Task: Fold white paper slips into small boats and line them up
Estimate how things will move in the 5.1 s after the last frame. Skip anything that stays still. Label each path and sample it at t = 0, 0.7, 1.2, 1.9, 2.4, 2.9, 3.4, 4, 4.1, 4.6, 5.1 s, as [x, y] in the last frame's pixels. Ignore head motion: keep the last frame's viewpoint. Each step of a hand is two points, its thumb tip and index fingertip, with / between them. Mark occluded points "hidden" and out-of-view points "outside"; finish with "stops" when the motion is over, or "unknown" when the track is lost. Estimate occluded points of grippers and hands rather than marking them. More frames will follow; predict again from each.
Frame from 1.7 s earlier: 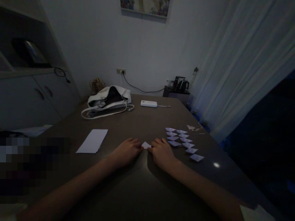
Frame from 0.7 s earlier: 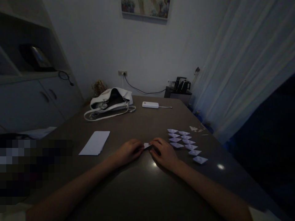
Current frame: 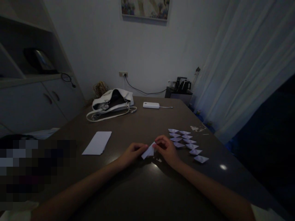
left hand: [150, 147]/[149, 155] [150, 150]/[148, 148] [151, 149]/[149, 147] [150, 154]/[151, 148] [149, 153]/[151, 151] [147, 146]/[147, 147] [150, 150]/[148, 151] [147, 151]/[149, 149] [147, 152]/[148, 151] [148, 152]/[147, 152] [148, 148]/[149, 148]
right hand: [153, 145]/[156, 142] [147, 153]/[151, 150] [150, 150]/[151, 148] [151, 151]/[153, 144] [151, 153]/[151, 145] [149, 151]/[149, 146] [150, 149]/[148, 147] [149, 149]/[147, 152] [149, 148]/[147, 153] [148, 150]/[148, 154] [149, 148]/[149, 149]

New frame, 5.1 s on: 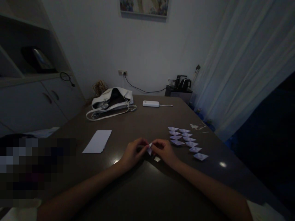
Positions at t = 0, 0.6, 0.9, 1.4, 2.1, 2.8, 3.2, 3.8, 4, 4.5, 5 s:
left hand: [149, 146]/[149, 146] [148, 145]/[148, 143] [148, 145]/[147, 146] [150, 150]/[151, 145] [150, 150]/[147, 153] [149, 148]/[147, 152] [150, 149]/[146, 154] [148, 150]/[147, 151] [148, 149]/[146, 151] [150, 148]/[148, 149] [149, 148]/[149, 146]
right hand: [149, 146]/[149, 147] [150, 146]/[149, 146] [149, 146]/[149, 149] [155, 141]/[152, 143] [148, 151]/[150, 149] [150, 148]/[150, 149] [149, 150]/[149, 151] [149, 150]/[149, 151] [149, 149]/[148, 148] [149, 147]/[149, 151] [150, 145]/[151, 149]

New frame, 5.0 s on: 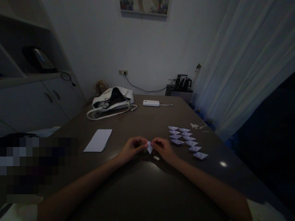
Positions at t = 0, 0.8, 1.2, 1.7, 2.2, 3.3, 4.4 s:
right hand: [150, 143]/[150, 147] [149, 145]/[150, 148] [151, 143]/[151, 146] [149, 144]/[149, 143] [148, 146]/[149, 148] [149, 144]/[152, 150] [147, 148]/[150, 152]

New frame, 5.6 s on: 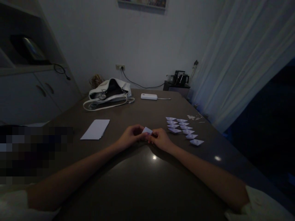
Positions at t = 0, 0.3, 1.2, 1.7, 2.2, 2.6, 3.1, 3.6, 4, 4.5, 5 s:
folded white paper slip: [147, 131] [145, 131] [144, 141] stops
left hand: [149, 135]/[147, 132] [146, 130]/[143, 132] [143, 144]/[142, 142] [143, 142]/[141, 142] [142, 138]/[140, 139] [143, 138]/[140, 139] [142, 138]/[139, 139] [142, 138]/[138, 139] [142, 138]/[139, 137] [142, 138]/[143, 137] [141, 138]/[143, 137]
right hand: [145, 137]/[148, 142] [145, 135]/[148, 139] [146, 144]/[144, 143] [146, 143]/[145, 144] [147, 139]/[147, 140] [147, 138]/[148, 140] [147, 138]/[149, 140] [148, 138]/[150, 139] [148, 138]/[150, 138] [148, 137]/[149, 138] [149, 141]/[148, 140]

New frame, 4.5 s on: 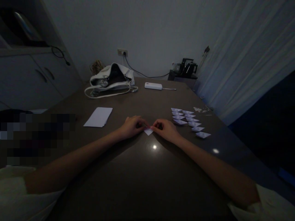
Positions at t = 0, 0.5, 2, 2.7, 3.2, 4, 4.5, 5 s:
right hand: [152, 127]/[153, 128] [153, 131]/[152, 130] [151, 131]/[151, 131] [151, 131]/[149, 130] [156, 131]/[148, 132] [158, 132]/[153, 134] [153, 128]/[152, 130] [153, 127]/[152, 127]

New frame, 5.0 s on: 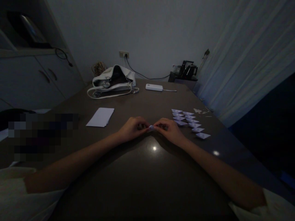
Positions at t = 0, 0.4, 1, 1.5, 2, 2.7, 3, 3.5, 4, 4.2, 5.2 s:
folded white paper slip: [151, 128] [151, 134] stops
left hand: [150, 129]/[150, 128] [149, 138]/[149, 138] [148, 136]/[146, 136] [148, 134]/[144, 134] [147, 134]/[148, 133] [143, 136]/[147, 139] [137, 132]/[149, 138] [141, 135]/[150, 137] [143, 135]/[150, 137] [142, 134]/[149, 137] [144, 134]/[153, 134]
right hand: [154, 128]/[153, 128] [156, 136]/[154, 137] [154, 136]/[155, 137] [154, 135]/[156, 136] [154, 134]/[152, 134] [161, 136]/[154, 137] [164, 134]/[152, 136] [165, 134]/[156, 135] stops

